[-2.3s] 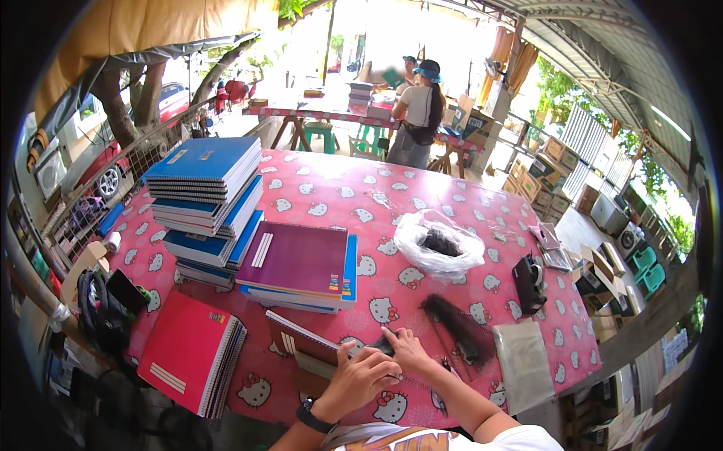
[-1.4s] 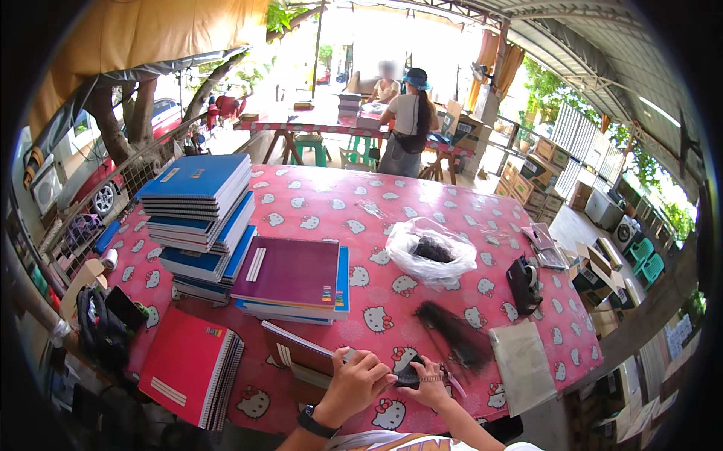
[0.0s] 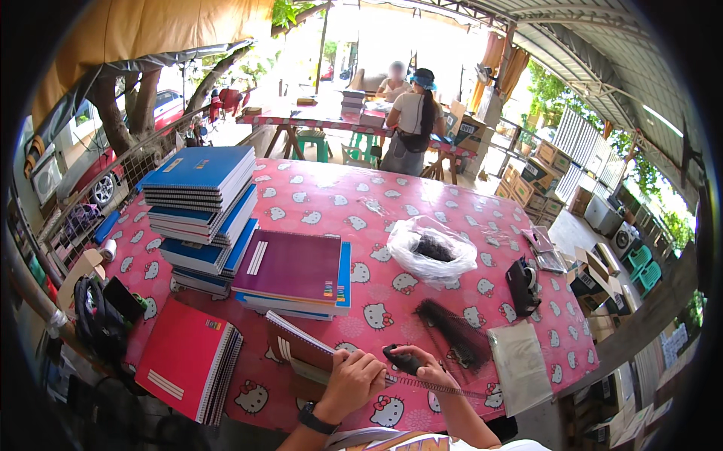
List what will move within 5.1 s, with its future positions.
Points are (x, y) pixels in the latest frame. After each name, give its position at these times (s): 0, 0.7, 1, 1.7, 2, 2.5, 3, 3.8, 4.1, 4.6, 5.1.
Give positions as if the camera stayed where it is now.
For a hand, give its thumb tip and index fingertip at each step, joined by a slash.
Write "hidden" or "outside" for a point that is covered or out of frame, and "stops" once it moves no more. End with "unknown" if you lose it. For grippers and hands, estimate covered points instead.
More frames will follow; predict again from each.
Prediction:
brown notebook: (316, 350) (312, 353) (312, 352) (309, 358) (313, 356) (319, 361) (322, 361) (323, 366) (321, 370) (329, 372) (335, 371)
black rubber pad: (403, 360) (410, 364) (403, 365) (403, 379) (387, 362) (373, 355) (362, 347) (347, 350) (346, 362) (334, 355) (323, 347)
black spiral coil: (432, 387) (426, 388) (426, 390) (419, 391) (406, 385) (396, 381) (391, 377) (379, 377) (374, 380) (371, 378) (360, 372)
left hand: (384, 372)/(383, 370) (383, 382)/(388, 371) (384, 381)/(385, 373) (368, 381)/(361, 372) (367, 378)/(356, 366) (353, 376)/(341, 357) (342, 369)/(322, 337) (316, 356)/(273, 320) (294, 353)/(275, 323) (293, 349)/(276, 324) (290, 346)/(276, 324)
right hand: (418, 372)/(394, 351) (436, 365)/(396, 357) (429, 367)/(391, 359) (419, 374)/(392, 367) (402, 374)/(383, 362) (385, 366)/(367, 355) (361, 359)/(353, 346) (344, 355)/(334, 346) (349, 361)/(333, 350) (338, 351)/(326, 342) (332, 343)/(321, 335)

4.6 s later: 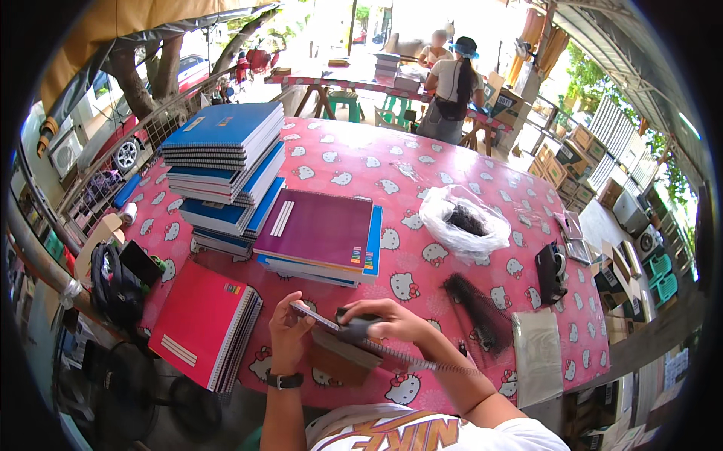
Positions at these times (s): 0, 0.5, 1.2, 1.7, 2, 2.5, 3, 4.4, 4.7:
brown notebook: (350, 345) (356, 345) (371, 355) (398, 365) (375, 368) (189, 366) (192, 314) (208, 324) (208, 324)
orange notebook: hidden hidden hidden hidden hidden hidden hidden (274, 231) (287, 225)
purple notebook: (316, 228) (316, 228) (316, 228) (316, 228) (316, 228) (316, 228) (316, 228) (337, 240) (356, 241)
black rubber pad: (357, 327) (345, 318) (412, 349) stops
black spiral coil: (393, 354) (383, 346) (395, 343) (395, 341) (384, 334) (181, 352) hidden hidden hidden
left hand: (314, 318)/(298, 290) (312, 314)/(298, 289) (328, 314)/(329, 297) (381, 343)/(380, 333) (383, 336)/(380, 328) (105, 278)/(114, 268) (247, 277)/(244, 272) (309, 332)/(296, 315) (265, 251)/(258, 250)
right hand: (362, 324)/(350, 312) (357, 315)/(346, 305) (381, 329)/(379, 298) (385, 350)/(393, 333) (384, 343)/(392, 330) (481, 292)/(483, 274) (409, 327)/(409, 318) (388, 259)/(387, 259) (405, 265)/(404, 262)

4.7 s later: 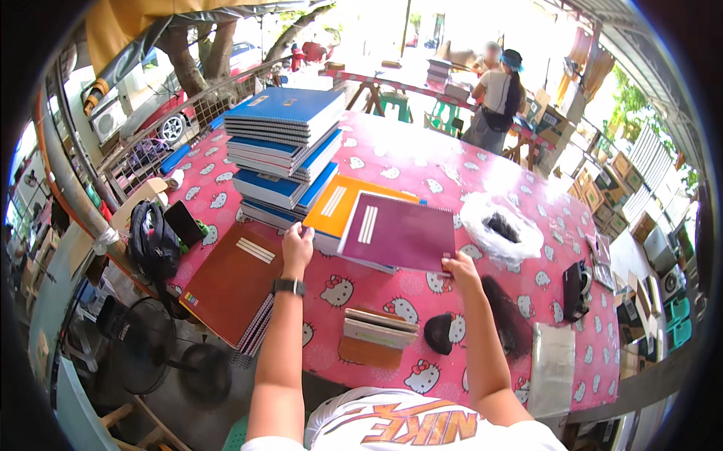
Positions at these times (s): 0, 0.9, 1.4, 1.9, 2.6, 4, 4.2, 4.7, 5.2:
orange notebook: (339, 205) (304, 219) (419, 279) (421, 283) (368, 310) (370, 304) (367, 301) (376, 298) (378, 297)
black spiral coil: hidden hidden hidden hidden hidden (496, 292) (484, 330) (465, 328) (462, 337)
left hand: (313, 228)/(305, 227) (208, 261)/(201, 255) (342, 310)/(331, 299) (345, 310)/(336, 292) (323, 303)/(319, 291) (438, 351)/(432, 312) (437, 340)/(432, 320) (435, 337)/(435, 316) (422, 330)/(434, 321)
right hand: (442, 260)/(441, 258) (426, 260)/(430, 247) (443, 332)/(443, 319) (441, 339)/(440, 332) (403, 347)/(404, 338) (491, 305)/(487, 293) (479, 316)/(472, 301) (464, 332)/(459, 312) (453, 340)/(449, 327)

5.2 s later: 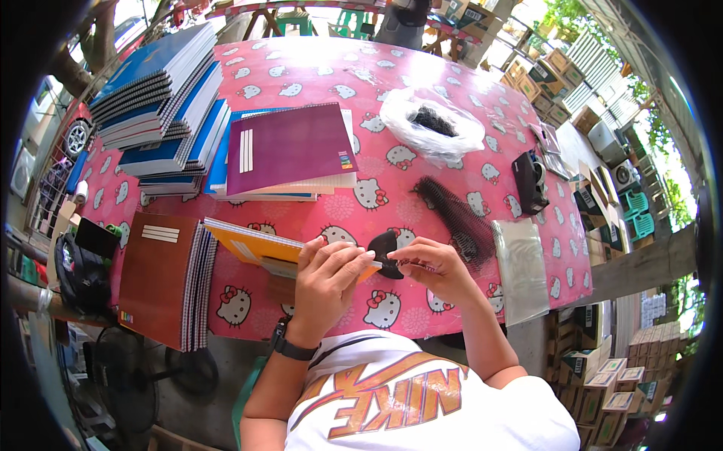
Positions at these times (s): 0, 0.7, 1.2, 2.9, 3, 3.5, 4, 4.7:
black rubber pad: (385, 253) (385, 253) (385, 253) (380, 240) (408, 233) (392, 253) (377, 253) (362, 257)
black spiral coil: (412, 264) (414, 277) (411, 294) (410, 284) (410, 280) (425, 278) (407, 288) (401, 275)
left hand: (361, 268)/(372, 254) (360, 274)/(368, 261) (372, 288)/(373, 279) (376, 277)/(370, 268) (375, 278)/(372, 268) (374, 273)/(368, 262) (349, 275)/(334, 265) (326, 267)/(317, 247)
right hand: (403, 270)/(393, 255) (399, 286)/(384, 264) (388, 290)/(376, 257) (379, 259)/(381, 233) (413, 243)/(396, 233) (400, 255)/(381, 247) (387, 271)/(366, 248) (374, 264)/(348, 249)

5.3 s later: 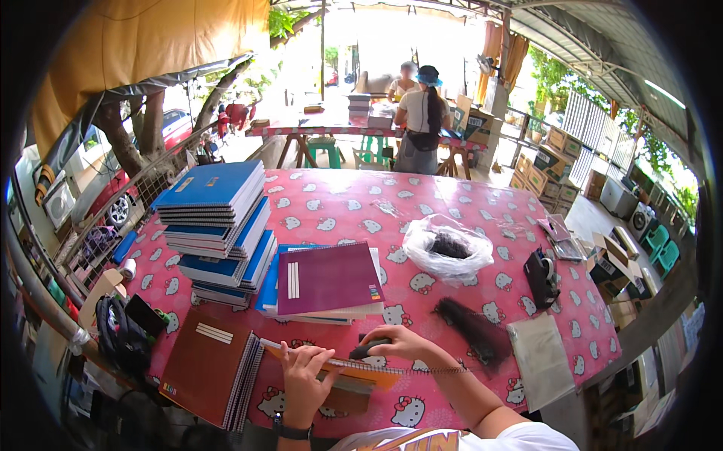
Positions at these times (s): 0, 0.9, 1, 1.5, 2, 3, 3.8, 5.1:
orange notebook: (333, 368) (335, 371) (336, 369) (333, 371) (345, 370) (350, 371) (365, 376) (352, 396)
black rubber pad: (369, 346) (346, 355) (347, 344) (338, 349) (332, 345) (326, 344) (357, 339) (355, 357)
black spiral coil: (395, 371) (389, 373) (390, 371) (366, 377) (361, 371) (370, 369) (379, 363) (381, 364)
left hand: (340, 370)/(332, 354) (335, 370)/(313, 337) (336, 369)/(310, 335) (280, 355)/(266, 333) (287, 353)/(276, 335) (287, 354)/(281, 340) (308, 349)/(309, 333) (362, 367)/(363, 359)
right hand: (369, 354)/(364, 344) (365, 355)/(339, 349) (347, 352)/(346, 339) (337, 354)/(334, 336) (333, 349)/(325, 344) (323, 351)/(320, 338) (359, 351)/(359, 329) (362, 371)/(376, 356)

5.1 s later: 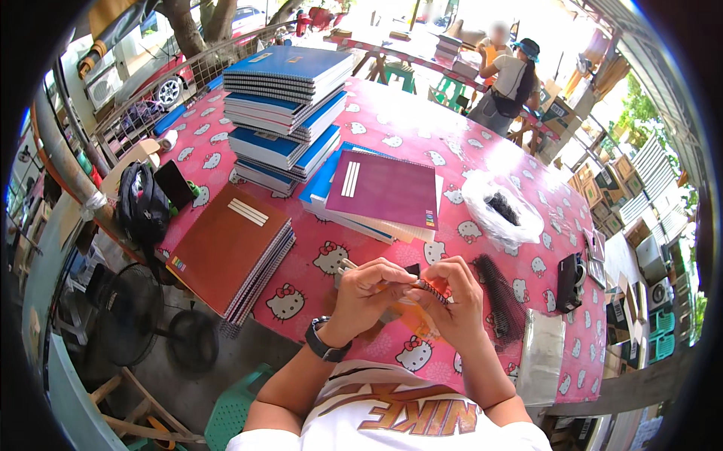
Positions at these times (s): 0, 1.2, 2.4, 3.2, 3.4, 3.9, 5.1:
orange notebook: (418, 310) (274, 210) (227, 241) stops
purple notebook: (383, 189) (383, 189) (396, 189) (392, 293) (402, 284) (400, 296) (377, 281)
left hand: (406, 287)/(412, 278) (172, 229)/(181, 221) (272, 255)/(259, 237) (331, 274)/(333, 261) (347, 259)/(350, 244) (339, 262)/(340, 246) (431, 322)/(425, 279)
right hand: (409, 290)/(428, 279) (550, 252)/(547, 237) (416, 223)/(411, 216) (420, 313)/(421, 305) (432, 308)/(432, 300) (434, 322)/(434, 311) (487, 290)/(494, 283)

